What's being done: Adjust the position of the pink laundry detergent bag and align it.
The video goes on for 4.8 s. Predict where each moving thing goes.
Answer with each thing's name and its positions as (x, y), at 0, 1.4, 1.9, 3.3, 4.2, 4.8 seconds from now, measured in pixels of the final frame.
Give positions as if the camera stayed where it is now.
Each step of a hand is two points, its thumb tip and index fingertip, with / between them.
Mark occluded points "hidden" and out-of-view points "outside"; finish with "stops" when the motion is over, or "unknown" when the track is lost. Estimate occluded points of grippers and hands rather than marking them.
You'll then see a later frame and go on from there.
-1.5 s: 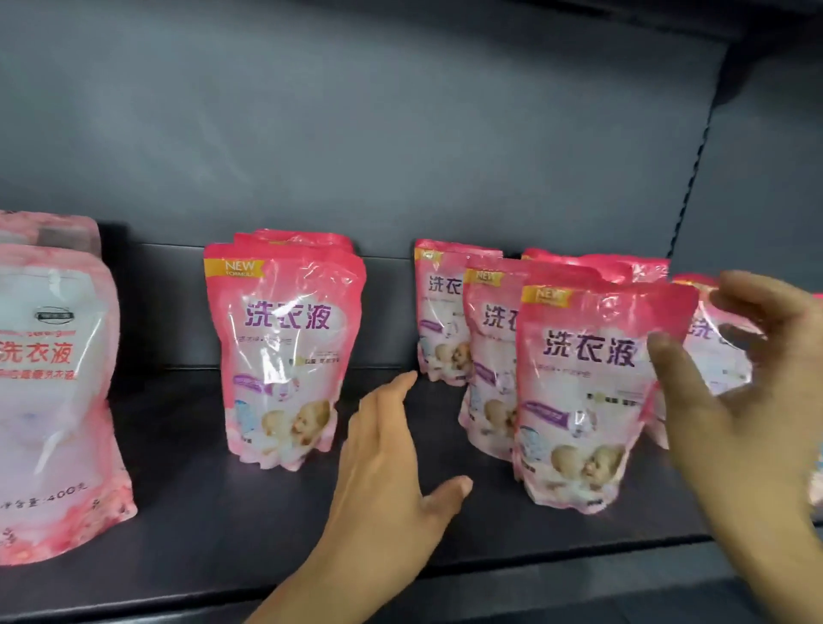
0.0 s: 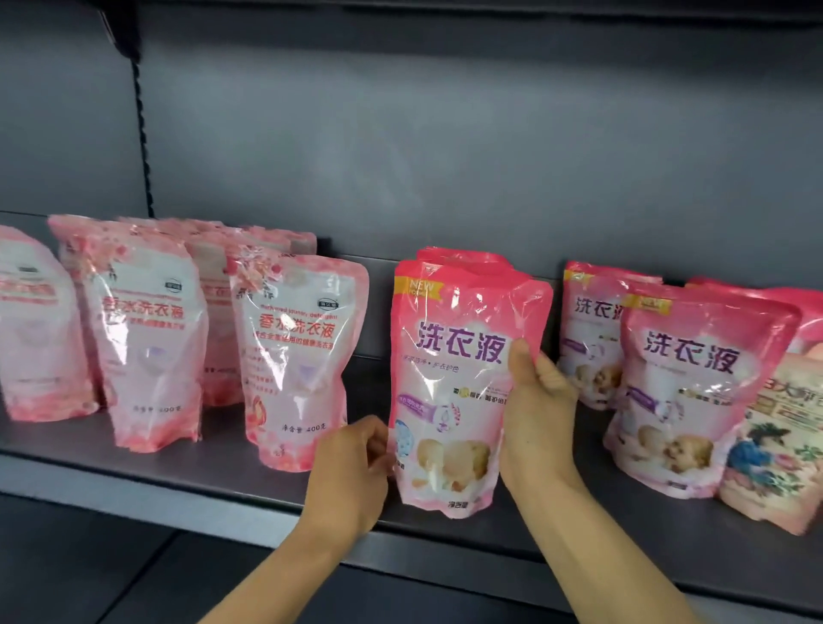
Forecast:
pink laundry detergent bag: (460, 386) (452, 381) (441, 375) stops
pink laundry detergent bag: (688, 390) (688, 390) (688, 390) (672, 383) (745, 391) (761, 381)
pink laundry detergent bag: (594, 332) (594, 332) (594, 332) (594, 332) (594, 332) (614, 329)
peach floral detergent pouch: (778, 444) (778, 444) (778, 444) outside outside outside
left hand: (383, 454)/(398, 456) (451, 508)/(402, 391) (523, 514)/(514, 427) (704, 464)/(630, 369) (764, 475)/(678, 367) (625, 380)/(578, 324)
right hand: (513, 340)/(485, 339) (476, 482)/(468, 449) (605, 486)/(625, 433) outside (820, 361)/(805, 370) (650, 283)/(638, 253)

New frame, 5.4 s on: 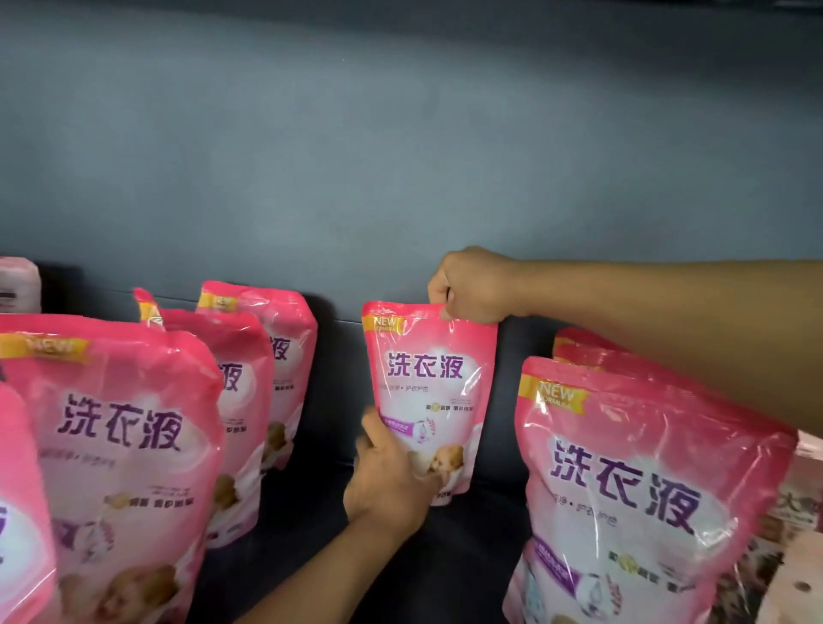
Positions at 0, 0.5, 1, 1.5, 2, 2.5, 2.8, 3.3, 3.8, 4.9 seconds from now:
pink laundry detergent bag: (633, 508) (633, 508) (633, 508) (618, 538) (406, 439) (377, 435) (377, 434) (385, 327) stops
pink laundry detergent bag: (428, 396) (401, 391) (398, 393) (401, 313) stops
pink laundry detergent bag: (604, 352) (604, 352) (604, 352) (604, 352) (604, 352) (604, 352) (604, 352) (645, 489) (621, 476) (337, 537)
left hand: (445, 466)/(383, 412) (392, 460)/(344, 406) (406, 462)/(328, 398) outside/(539, 501) (432, 528)/(356, 442) (404, 520)/(337, 440) (407, 520)/(331, 431) (579, 546)/(498, 418) (594, 568)/(532, 467) outside/(304, 549)
right hand: (443, 310)/(454, 310) (416, 305)/(414, 304) (451, 274)/(450, 252) (605, 424)/(606, 440) (406, 355)/(399, 347) (381, 359)/(383, 344) (398, 360)/(399, 319) (630, 383)/(616, 351) (594, 346)/(634, 362) (394, 412)/(406, 399)

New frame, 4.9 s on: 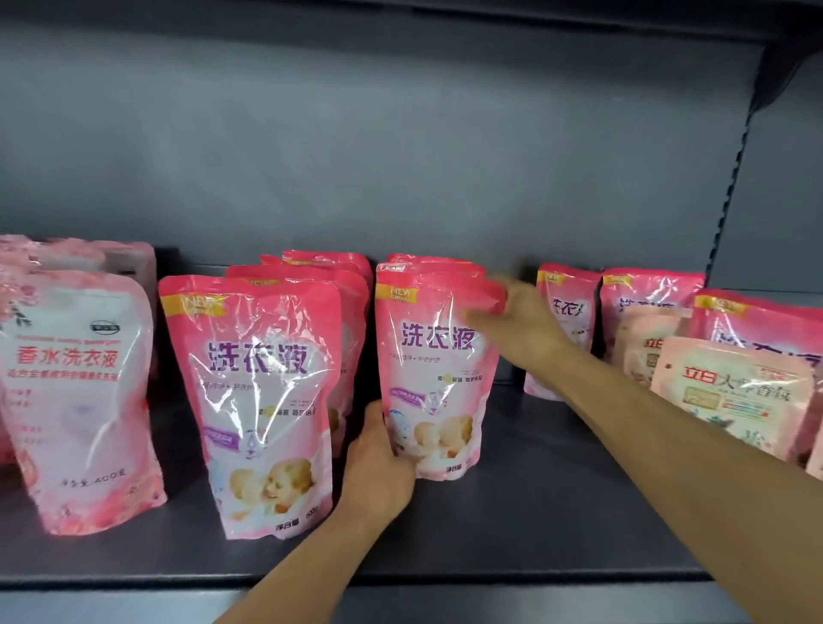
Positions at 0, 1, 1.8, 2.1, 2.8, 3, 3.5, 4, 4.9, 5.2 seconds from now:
pink laundry detergent bag: (759, 328) (759, 328) (759, 328) (759, 328) (759, 385) (732, 377) (664, 308) (560, 314) (454, 411) (459, 411)
left hand: (412, 445)/(403, 402) (382, 432)/(401, 436) (505, 491)/(491, 418) (712, 517)/(685, 416) (798, 402)/(761, 309) (773, 393)/(722, 304) (700, 367)/(631, 286) (610, 449)/(511, 359) (470, 523)/(395, 442) (462, 530)/(394, 440)
right hand: (457, 309)/(461, 303) (485, 430)/(490, 445) (548, 457)/(560, 399) outside (795, 322)/(817, 334) (772, 316)/(772, 325) (678, 235)/(674, 245) (586, 203)/(579, 216) (471, 312)/(503, 331) (535, 415)/(552, 346)

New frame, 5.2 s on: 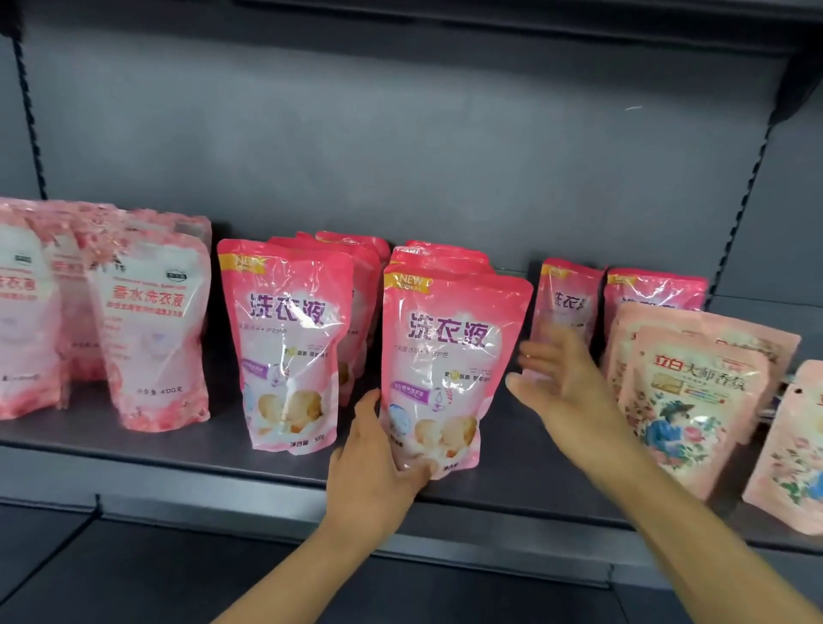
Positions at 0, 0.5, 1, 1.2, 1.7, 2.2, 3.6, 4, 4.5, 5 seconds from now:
pink laundry detergent bag: (447, 371) (442, 368) (426, 369) stops
pink laundry detergent bag: (566, 309) (566, 309) (566, 309) (566, 309) (566, 309) (566, 309) (551, 341) (544, 347) (554, 344) (538, 337)
peach floral detergent pouch: (685, 412) (685, 412) (685, 412) (685, 412) (699, 399) (726, 404) stops
peach floral detergent pouch: (626, 354) (626, 354) (626, 354) (626, 354) (626, 354) (652, 362) (655, 373) stops
left hand: (437, 463)/(390, 387) (425, 457)/(386, 385) (560, 471)/(550, 385) (628, 471)/(598, 382) (666, 412)/(650, 370) (670, 409)/(665, 373) (570, 397)/(505, 343) (569, 401)/(495, 354) (591, 380)/(531, 317) (672, 346)/(649, 280)
right hand: (504, 373)/(528, 320) (467, 448)/(460, 421) (687, 381)/(707, 330) (737, 370)/(746, 331) (742, 336)/(764, 340) (785, 353)/(794, 360) (566, 270)/(584, 276) (563, 280)/(571, 288) (567, 281)/(564, 288) (672, 265)/(664, 261)

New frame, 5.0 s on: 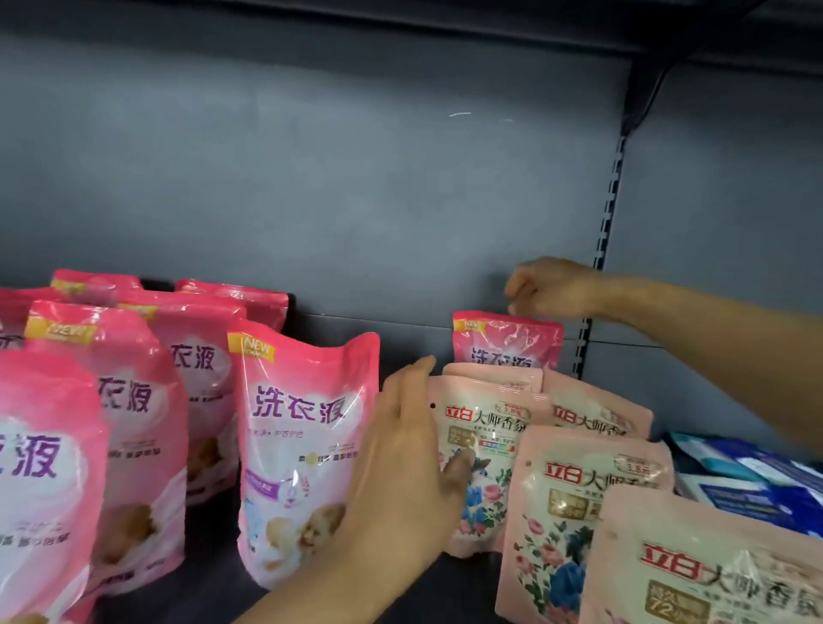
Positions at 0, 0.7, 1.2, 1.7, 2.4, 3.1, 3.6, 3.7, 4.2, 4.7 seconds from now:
pink laundry detergent bag: (505, 345) (511, 336) (524, 259) (531, 180) (303, 468) (260, 538) (287, 525) (285, 521) (285, 522) (254, 489)
left hand: (472, 437)/(433, 338) (479, 420)/(438, 329) (526, 341)/(478, 270) (551, 309)/(467, 201) outside/(206, 459) outside/(195, 520) outside/(203, 530) outside/(206, 528) outside/(192, 532) outside
right hand: (509, 309)/(507, 303) (521, 301)/(521, 304) (547, 180)/(551, 189) (561, 52)/(572, 66) (355, 237)/(378, 290) (292, 360)/(296, 377) outside/(318, 591) outside/(317, 619) outside outside

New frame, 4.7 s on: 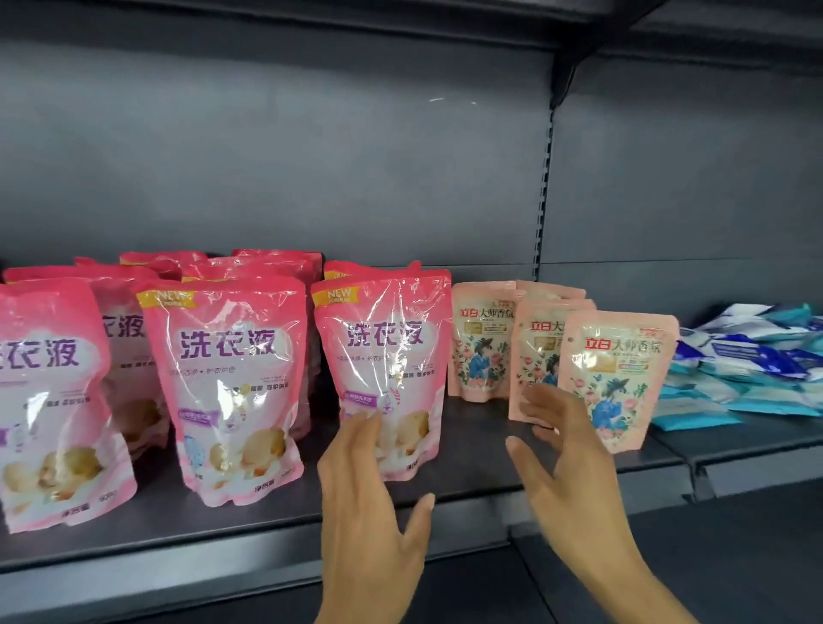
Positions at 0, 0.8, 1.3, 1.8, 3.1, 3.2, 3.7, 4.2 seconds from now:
peach floral detergent pouch: (550, 291) (550, 291) (561, 298) (544, 284) (523, 257) stops
left hand: (435, 500)/(390, 407) (499, 291)/(507, 261) (488, 291)/(504, 282) (468, 275)/(473, 279) (457, 290)/(470, 286) (457, 283)/(470, 278) (459, 288)/(448, 271) (471, 287)/(467, 288)
right hand: (509, 438)/(525, 383) (563, 271)/(558, 264) (548, 291)/(551, 296) (517, 266)/(521, 268) (485, 263)/(478, 264) (490, 257)/(486, 258) (490, 294)/(488, 294) (490, 294)/(486, 294)

